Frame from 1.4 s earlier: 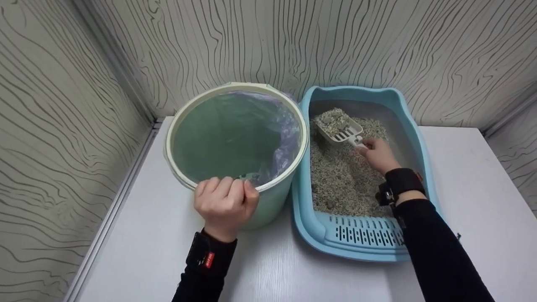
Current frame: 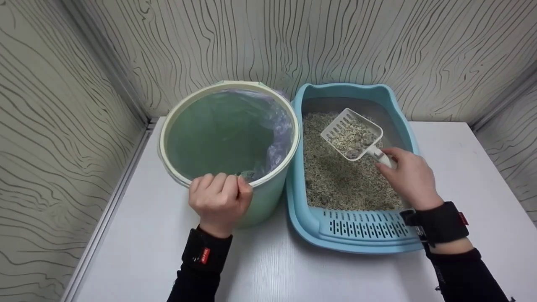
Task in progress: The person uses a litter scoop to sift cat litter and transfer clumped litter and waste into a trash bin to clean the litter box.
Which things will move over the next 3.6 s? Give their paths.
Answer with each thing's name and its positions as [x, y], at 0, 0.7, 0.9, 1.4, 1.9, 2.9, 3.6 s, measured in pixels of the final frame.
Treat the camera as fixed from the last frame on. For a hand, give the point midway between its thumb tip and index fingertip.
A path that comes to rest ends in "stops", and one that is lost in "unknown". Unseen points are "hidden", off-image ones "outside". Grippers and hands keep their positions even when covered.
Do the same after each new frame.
white slotted litter scoop: [354, 137] [356, 137] [357, 139] [353, 142] [357, 142] [353, 146] [329, 95]
right hand: [386, 165] [388, 167] [386, 171] [385, 178] [386, 174] [387, 177] [365, 134]

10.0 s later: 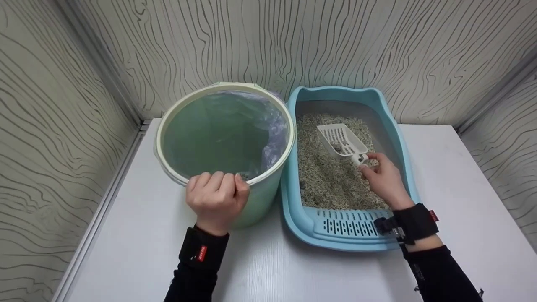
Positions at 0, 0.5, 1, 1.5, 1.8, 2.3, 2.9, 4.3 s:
white slotted litter scoop: [344, 142] [349, 143] [348, 145] [348, 145] [345, 144] [347, 140] [345, 137] [244, 131]
right hand: [370, 167] [374, 169] [374, 170] [374, 170] [371, 171] [372, 167] [370, 166] [283, 138]

